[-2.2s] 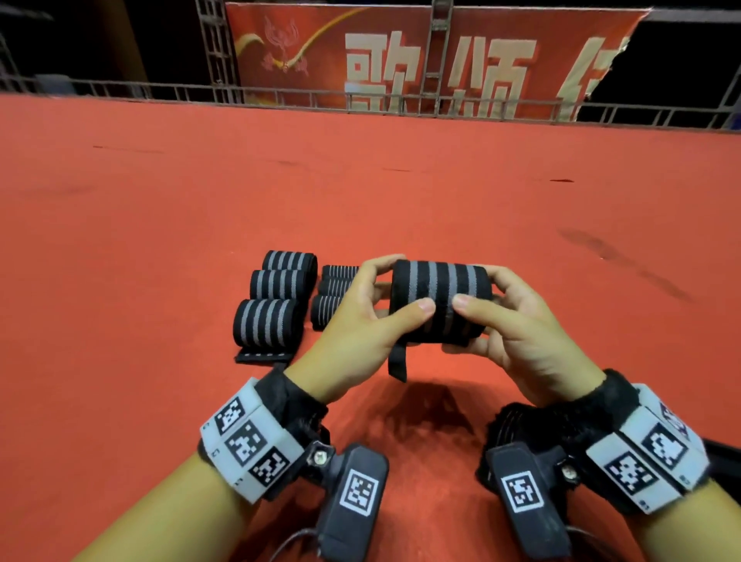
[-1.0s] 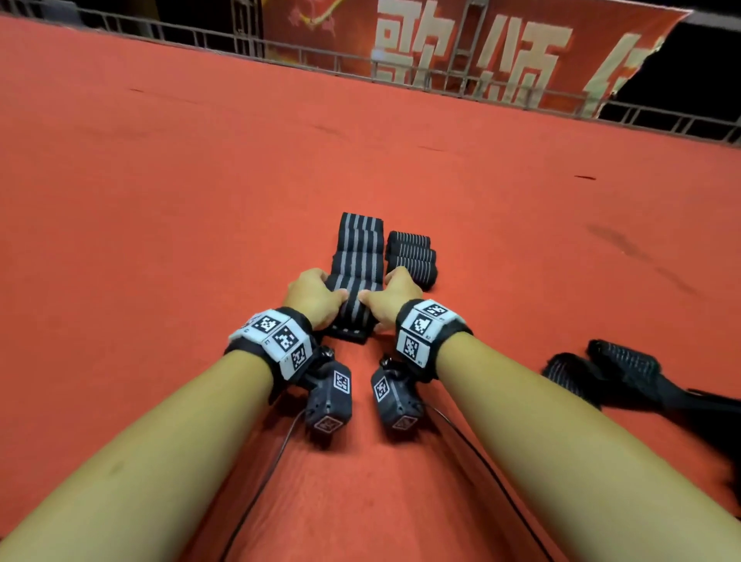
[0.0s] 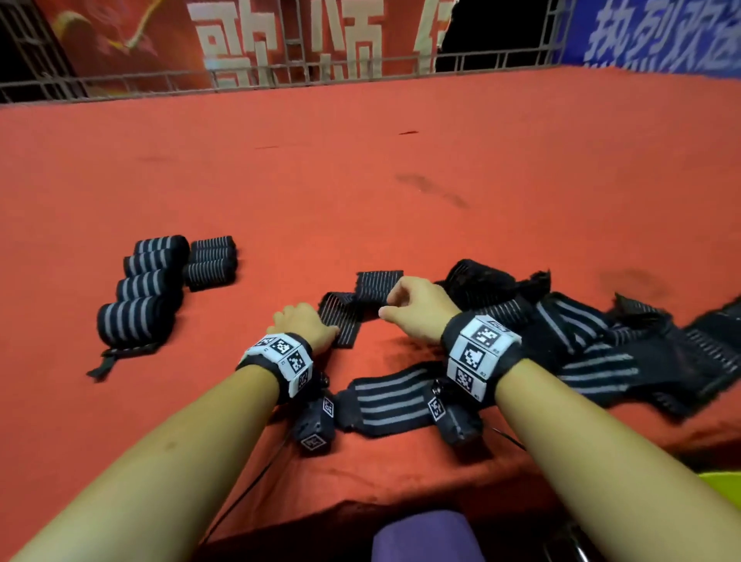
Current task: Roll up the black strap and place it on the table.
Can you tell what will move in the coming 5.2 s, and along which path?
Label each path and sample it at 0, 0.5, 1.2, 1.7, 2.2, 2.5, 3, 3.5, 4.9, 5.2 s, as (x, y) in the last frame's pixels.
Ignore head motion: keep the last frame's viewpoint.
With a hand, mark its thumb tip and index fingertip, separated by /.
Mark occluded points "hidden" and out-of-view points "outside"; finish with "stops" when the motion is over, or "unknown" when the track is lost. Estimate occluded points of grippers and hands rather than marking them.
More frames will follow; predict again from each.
black strap with thin stripes: (359, 301) (333, 246) (238, 212) (250, 250) (243, 278) (306, 322) (305, 346) (320, 347) (288, 350) (280, 335)
black strap with thin stripes: hidden hidden hidden hidden hidden hidden hidden hidden (301, 191) (245, 224)
left hand: (336, 327)/(311, 326) (317, 198)/(316, 205) (25, 44)/(64, 68) (138, 205)/(100, 230) (120, 236)/(89, 286) (134, 138)/(179, 167) (112, 97)/(101, 150) (206, 151)/(197, 188) (154, 187)/(157, 209) (116, 154)/(95, 173)
right hand: (380, 309)/(389, 305) (336, 301)/(362, 252) (184, 269)/(176, 260) (201, 244)/(210, 262) (276, 187)/(263, 186) (229, 190)/(208, 163) (199, 100)/(196, 134) (360, 162)/(362, 200) (302, 131)/(316, 140) (248, 158)/(240, 164)

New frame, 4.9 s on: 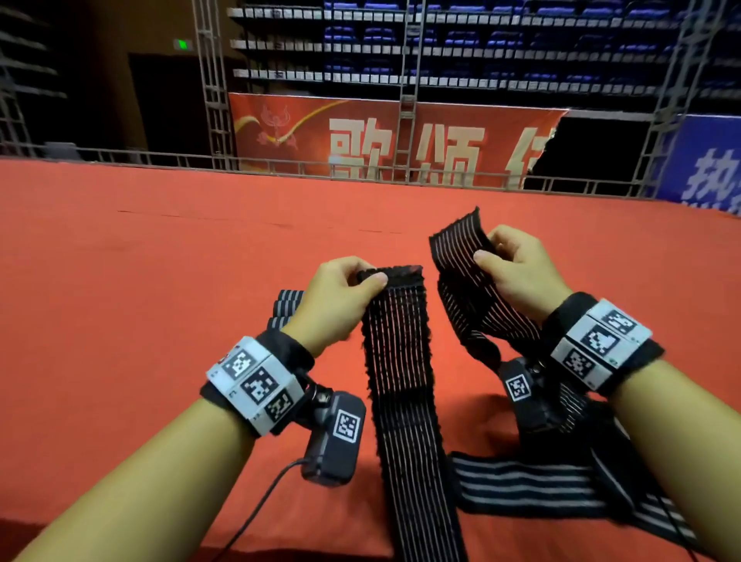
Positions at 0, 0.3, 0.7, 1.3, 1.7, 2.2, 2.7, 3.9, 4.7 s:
black strap with thin stripes: (405, 406) (405, 396) (396, 390) (390, 391) (381, 370) (389, 375) (358, 368) (377, 409) (405, 437)
black strap with thin stripes: (480, 295) (472, 312) (466, 346) (469, 377) (459, 444) stops
black strap with thin stripes: hidden hidden hidden (456, 325) (492, 306) (463, 353) (445, 334) (384, 409) (409, 437)
left hand: (386, 274)/(382, 287) (387, 257)/(383, 268) (395, 245)/(394, 253) (380, 245)/(378, 255) (381, 240)/(378, 253) (402, 246)/(407, 253) (345, 233)/(354, 247) (384, 151)/(394, 212) (395, 161)/(410, 143)
right hand: (474, 254)/(481, 260) (449, 269)/(452, 274) (466, 294)/(444, 306) (506, 290)/(506, 296) (522, 234)/(524, 222) (426, 261)/(421, 250) (444, 204)/(442, 207) (404, 176)/(442, 170) (458, 168)/(454, 153)

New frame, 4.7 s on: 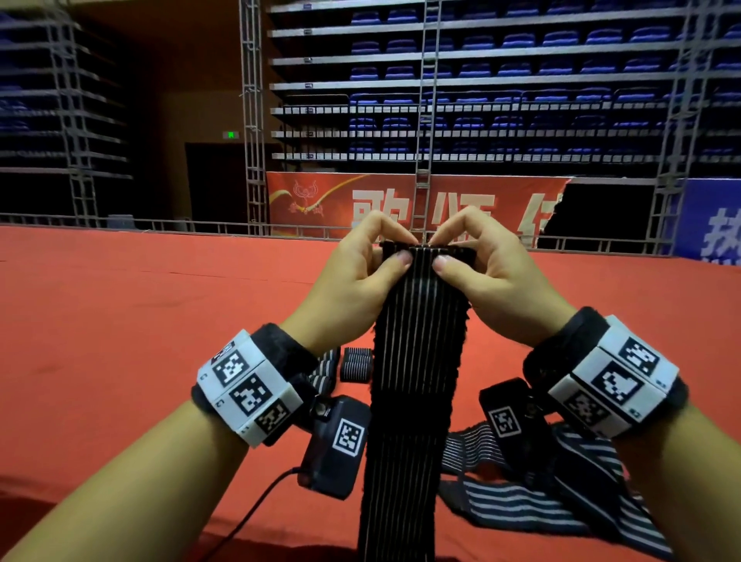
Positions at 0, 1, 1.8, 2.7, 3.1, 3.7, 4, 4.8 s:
black strap with thin stripes: (412, 400) (400, 378) (410, 364) (398, 371) (405, 387) (421, 372) (434, 402) (422, 364)
black strap with thin stripes: (415, 400) (402, 378) (412, 364) (400, 371) (408, 388) (421, 372) (436, 402) (422, 364)
left hand: (405, 253)/(411, 247) (396, 245)/(399, 237) (390, 248)/(391, 241) (389, 250)/(387, 245) (397, 254)/(399, 247) (405, 269)/(407, 255) (409, 265)/(412, 258) (401, 270)/(402, 263)
right hand: (435, 258)/(433, 250) (418, 249)/(413, 240) (408, 246)/(408, 245) (409, 248)/(403, 246) (419, 259)/(417, 257) (431, 259)/(429, 253) (437, 264)/(435, 260) (415, 261)/(419, 260)

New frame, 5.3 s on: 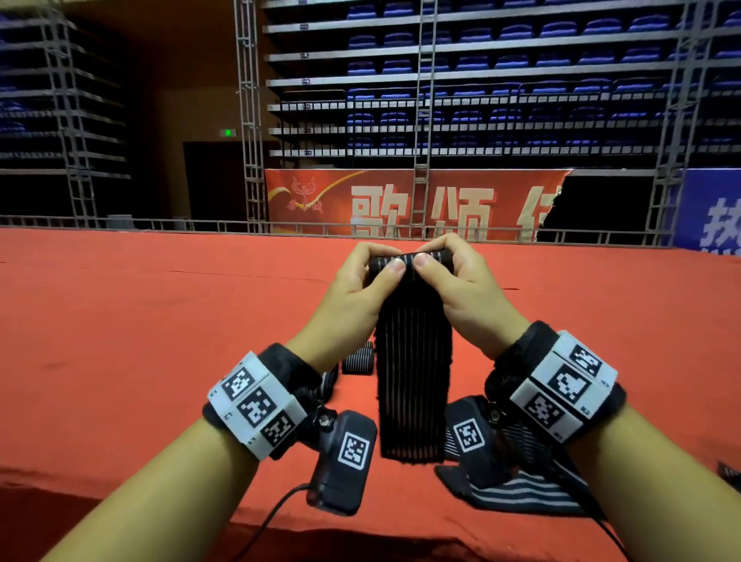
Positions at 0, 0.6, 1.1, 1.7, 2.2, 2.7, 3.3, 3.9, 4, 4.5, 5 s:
black strap with thin stripes: (413, 348) (398, 345) (404, 352) (406, 343) (412, 341) (403, 345) (395, 340) (386, 334) (389, 337) (391, 331) (388, 339)
black strap with thin stripes: (413, 348) (398, 345) (404, 352) (406, 343) (412, 341) (403, 345) (395, 340) (386, 334) (389, 337) (391, 331) (388, 339)
left hand: (399, 263)/(403, 261) (398, 265)/(395, 248) (396, 271)/(393, 252) (394, 268)/(394, 254) (396, 275)/(392, 262) (391, 278)/(389, 263) (391, 292)/(392, 274) (381, 291)/(381, 283) (382, 296)/(380, 283) (379, 300)/(379, 290) (377, 308)/(359, 284)
right hand: (417, 255)/(414, 261) (416, 253)/(412, 262) (414, 267)/(413, 258) (417, 258)/(417, 260) (418, 262)/(414, 263) (414, 265)/(410, 265) (410, 268)/(409, 280) (399, 282)/(401, 287) (398, 283)/(401, 292) (398, 294)/(401, 294) (394, 309)/(395, 311)

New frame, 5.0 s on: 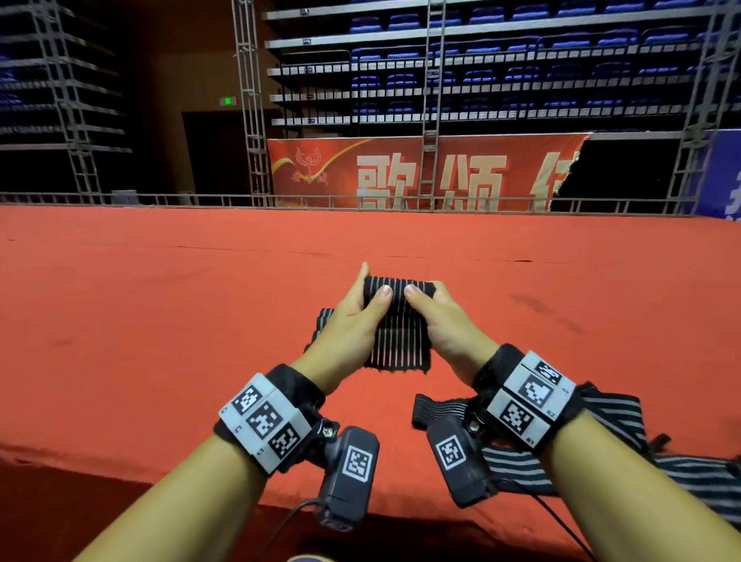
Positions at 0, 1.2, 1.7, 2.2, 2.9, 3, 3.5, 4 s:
black strap with thin stripes: (398, 319) (369, 331) (370, 347) stops
black strap with thin stripes: (438, 411) (438, 411) (438, 411) (438, 411) (438, 411) (438, 411) (482, 414) (460, 409)
black strap with thin stripes: (398, 319) (369, 331) (370, 347) stops
left hand: (387, 285)/(365, 258) (359, 323)/(351, 314) (366, 335)/(354, 347) (367, 340)/(364, 350) (430, 352)/(422, 348) (440, 382)/(431, 369) (473, 441)/(454, 401) (451, 369)/(449, 369)
right hand: (405, 285)/(406, 287) (378, 321)/(381, 317) (374, 338)/(388, 340) (379, 350)/(383, 345) (426, 349)/(434, 343) (454, 375)/(460, 366) (504, 408)/(504, 400) (497, 402)/(501, 394)

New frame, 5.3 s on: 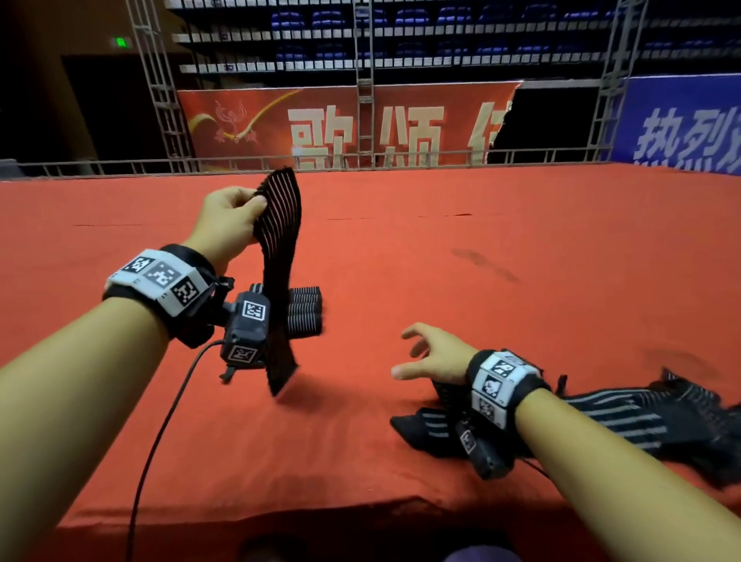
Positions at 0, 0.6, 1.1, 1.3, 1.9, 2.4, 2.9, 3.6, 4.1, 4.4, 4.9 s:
black strap with thin stripes: (278, 278) (305, 241) (371, 339) (388, 319) (362, 327) (395, 366) (373, 415) (376, 421) (377, 419) (388, 409) (378, 393)
tangled black striped strap: (483, 428) (483, 428) (483, 428) (483, 428) (483, 428) (483, 428) (483, 428) (454, 414) (477, 378) (477, 361) (476, 350)
left hand: (261, 197)/(269, 205) (232, 122)/(243, 126) (357, 263)/(354, 261) (366, 282)/(377, 243) (349, 218)/(364, 236) (345, 153)/(348, 174) (383, 306)/(377, 322) (383, 321)/(375, 336) (388, 313)/(384, 327) (421, 316)/(414, 330) (423, 302)/(423, 307)
right hand: (392, 374)/(401, 341) (332, 353)/(345, 345) (372, 286)/(365, 266) (407, 279)/(382, 245) (376, 230)/(366, 221) (393, 162)/(370, 154) (472, 402)/(479, 394) (471, 400)/(467, 392) (477, 335)/(459, 331) (456, 314)/(457, 313) (464, 319)/(482, 329)

